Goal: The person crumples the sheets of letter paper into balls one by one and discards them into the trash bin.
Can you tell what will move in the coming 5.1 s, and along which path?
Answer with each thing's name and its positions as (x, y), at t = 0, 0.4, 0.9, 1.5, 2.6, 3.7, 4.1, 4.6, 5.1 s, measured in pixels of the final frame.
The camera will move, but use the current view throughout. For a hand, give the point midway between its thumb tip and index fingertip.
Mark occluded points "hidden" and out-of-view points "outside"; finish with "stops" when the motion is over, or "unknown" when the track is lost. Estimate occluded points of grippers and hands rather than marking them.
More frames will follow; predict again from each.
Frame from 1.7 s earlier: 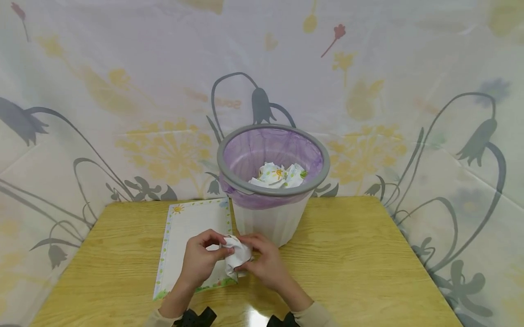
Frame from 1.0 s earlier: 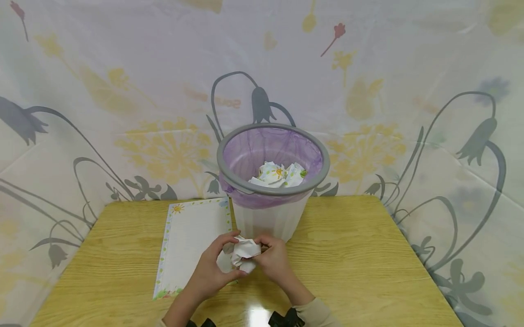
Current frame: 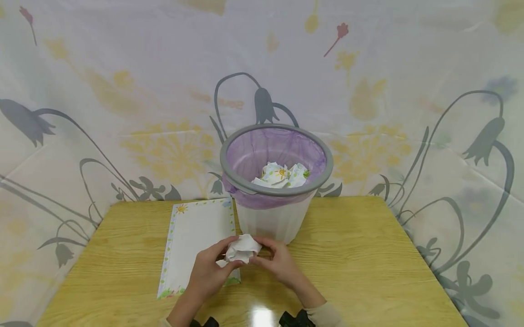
crumpled letter paper ball: (242, 250) (242, 259) (244, 261) (245, 263) (250, 255) (248, 249) (249, 247) (250, 257) (248, 257)
right hand: (251, 247) (249, 255) (250, 261) (252, 263) (252, 246) (248, 249) (251, 245) (256, 249) (257, 253)

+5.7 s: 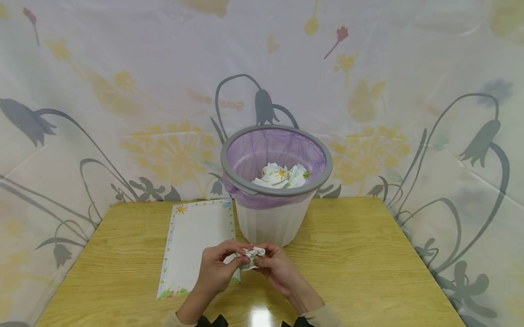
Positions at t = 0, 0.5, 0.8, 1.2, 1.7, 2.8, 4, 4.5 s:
crumpled letter paper ball: (251, 257) (245, 254) (243, 252) (228, 241) (205, 225) (201, 172) (241, 133) hidden
left hand: (250, 257) (244, 250) (240, 249) (226, 238) (207, 222) (198, 171) (241, 129) unknown
right hand: (255, 254) (251, 246) (257, 243) (283, 229) (321, 197) (328, 158) (329, 159) unknown

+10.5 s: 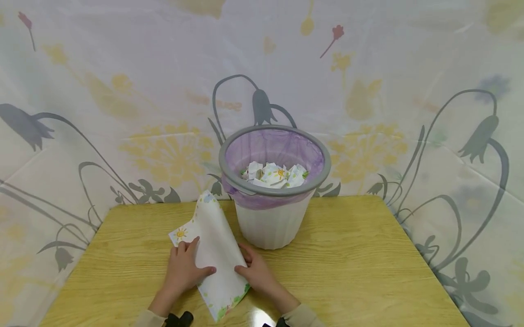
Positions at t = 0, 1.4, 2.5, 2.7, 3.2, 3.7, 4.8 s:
letter paper sheet with colorful border: (215, 256) (226, 245) (227, 246) (227, 248) (232, 251) (234, 250) (236, 250)
left hand: (209, 251) (182, 225) (204, 235) (209, 238) (219, 246) (230, 253) (236, 260)
right hand: (239, 254) (254, 243) (256, 243) (256, 246) stops

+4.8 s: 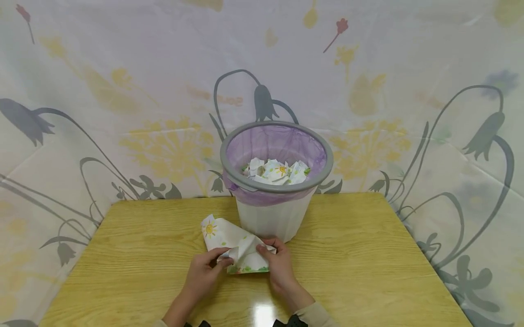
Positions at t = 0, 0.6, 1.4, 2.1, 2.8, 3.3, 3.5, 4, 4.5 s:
letter paper sheet with colorful border: (237, 247) (240, 248) (241, 257) (244, 258) (246, 254) (244, 255) (243, 255) (238, 253) (238, 253)
left hand: (237, 257) (234, 245) (234, 243) (235, 244) (251, 257) (247, 255) (247, 255) (248, 255) (246, 247)
right hand: (260, 243) (261, 244) (255, 251) (254, 249) (256, 243) (254, 246) (252, 247) stops

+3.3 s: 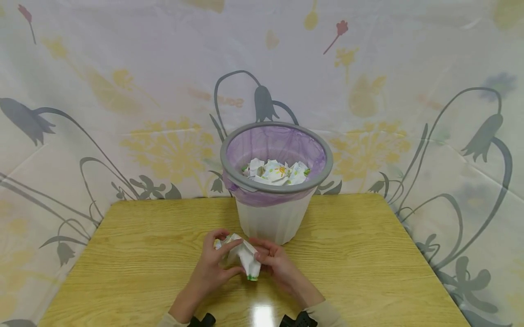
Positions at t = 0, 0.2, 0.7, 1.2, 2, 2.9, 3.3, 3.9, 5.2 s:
left hand: (247, 255) (247, 255) (247, 255) (245, 248) (244, 249) (247, 250) (248, 244) (249, 257) (249, 251)
right hand: (253, 246) (252, 247) (248, 249) (248, 248) (246, 247) (246, 254) (249, 250) (253, 248) (253, 242)

